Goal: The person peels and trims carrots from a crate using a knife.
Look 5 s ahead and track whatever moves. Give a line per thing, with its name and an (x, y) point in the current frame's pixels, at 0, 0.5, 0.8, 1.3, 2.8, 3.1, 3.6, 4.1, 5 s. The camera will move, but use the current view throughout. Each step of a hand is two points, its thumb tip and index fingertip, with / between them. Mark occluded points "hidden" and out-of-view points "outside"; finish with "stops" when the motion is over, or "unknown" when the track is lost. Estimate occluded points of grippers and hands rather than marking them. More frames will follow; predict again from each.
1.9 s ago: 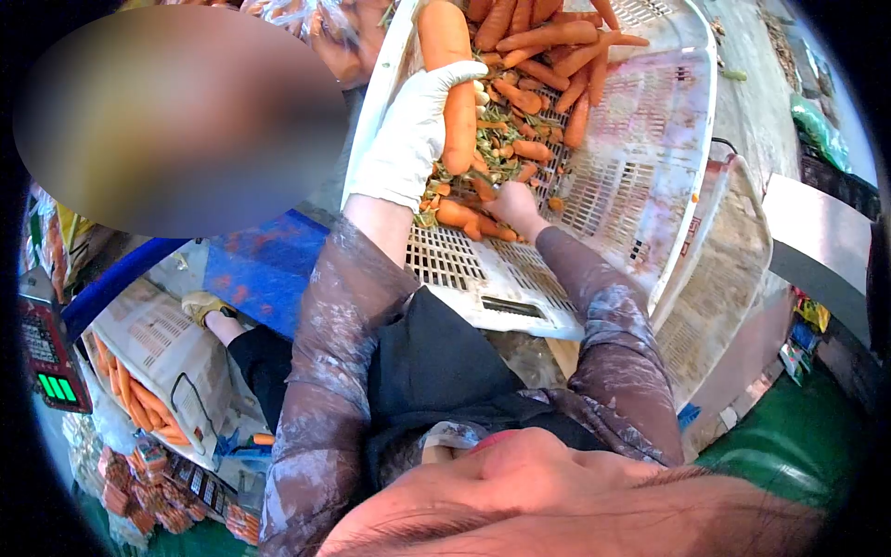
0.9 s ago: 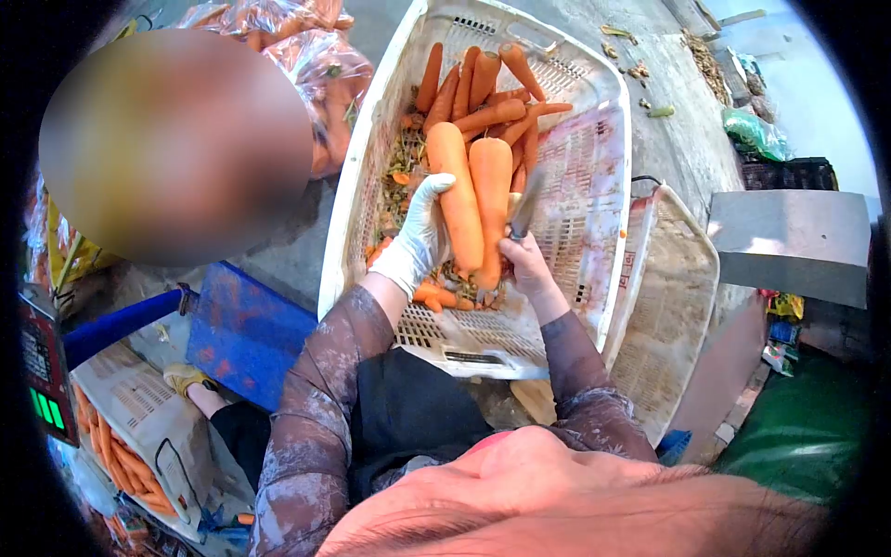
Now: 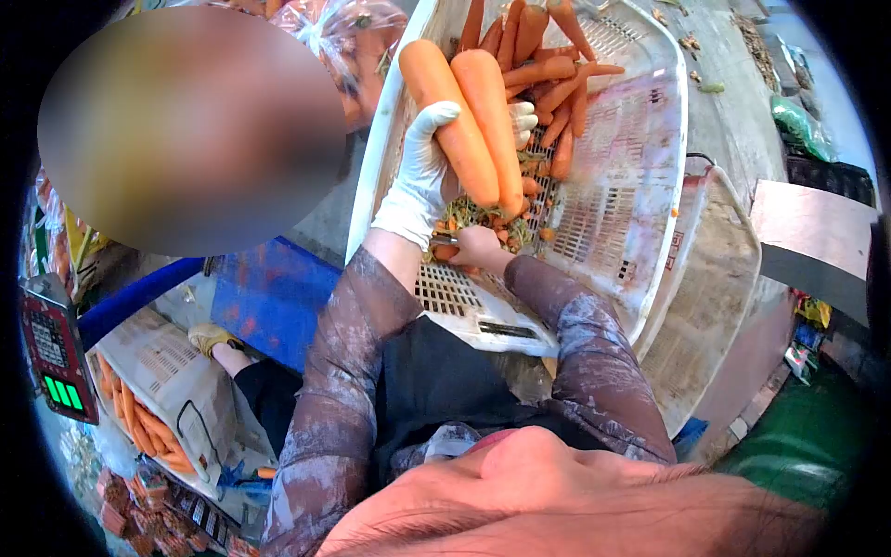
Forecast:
small knife: (444, 238) (649, 166) (627, 171) (588, 182) (571, 168) (598, 148) (516, 207) (606, 152) (567, 113)
thick orange carrot: (450, 121) (488, 145) (509, 166) (496, 149) (478, 142) (470, 138) (463, 144) (458, 143) (478, 146)
tapered orange carrot: (490, 128) (528, 153) (541, 180) (525, 165) (510, 150) (507, 147) (502, 147) (497, 150) (517, 139)
long orange carrot: (445, 252) (596, 211) (585, 210) (576, 199) (559, 115) (600, 103) (600, 103) (588, 129) (536, 122)
left hand: (445, 103)/(505, 102) (488, 130)/(538, 129) (510, 141)/(542, 140) (488, 121)/(531, 134) (469, 120)/(522, 127) (459, 117)/(525, 125) (450, 123)/(506, 129) (442, 124)/(498, 125) (492, 146)/(508, 145)
right hand: (454, 262)/(463, 245) (632, 175)/(588, 160) (577, 158)/(569, 173) (591, 168)/(602, 183) (546, 173)/(548, 188) (560, 171)/(557, 186) (529, 193)/(548, 197) (571, 159)/(568, 175) (545, 147)/(544, 146)

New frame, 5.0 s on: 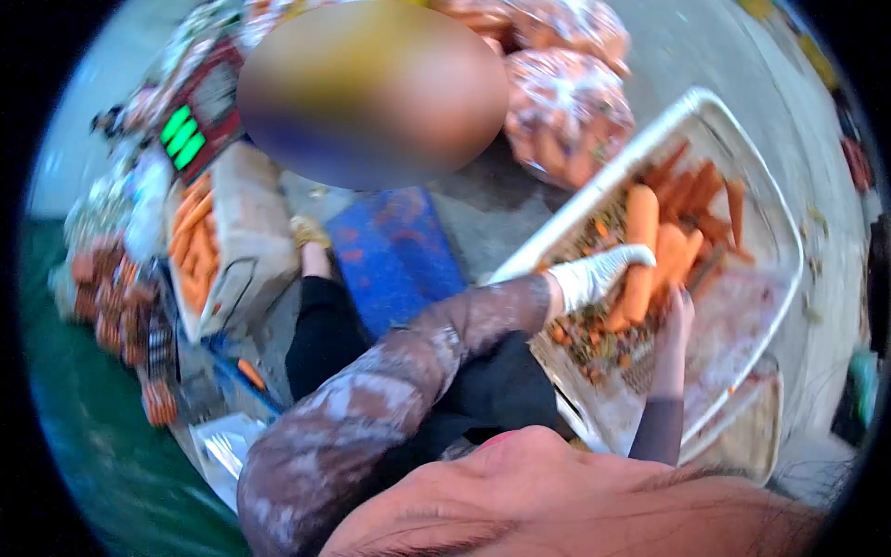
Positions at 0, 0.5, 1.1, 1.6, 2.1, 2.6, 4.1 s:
small knife: (702, 269) (479, 383) (686, 321) (630, 242) (670, 222) hidden (700, 263)
thick orange carrot: (639, 251) (314, 346) hidden hidden hidden hidden hidden
tapered orange carrot: (665, 262) (345, 350) hidden hidden hidden hidden hidden
long orange carrot: (686, 256) (307, 410) hidden hidden hidden hidden hidden
large orange carrot: hidden hidden (629, 251) (629, 251) (621, 270) (615, 232) (605, 208)
long tapered carrot: (686, 239) (686, 239) (686, 239) (686, 239) (686, 239) (664, 279) (653, 236)
left hand: (650, 255)/(655, 264) (295, 335)/(349, 295) (219, 198)/(232, 187) (643, 219)/(645, 221) (626, 260)/(656, 239) (654, 236)/(656, 234) (639, 201)/(660, 190)
right hand: (673, 285)/(673, 284) (457, 379)/(470, 346) (652, 342)/(654, 346) (615, 248)/(622, 264) (652, 235)/(641, 233) (672, 271)/(671, 279) (691, 250)/(679, 245)

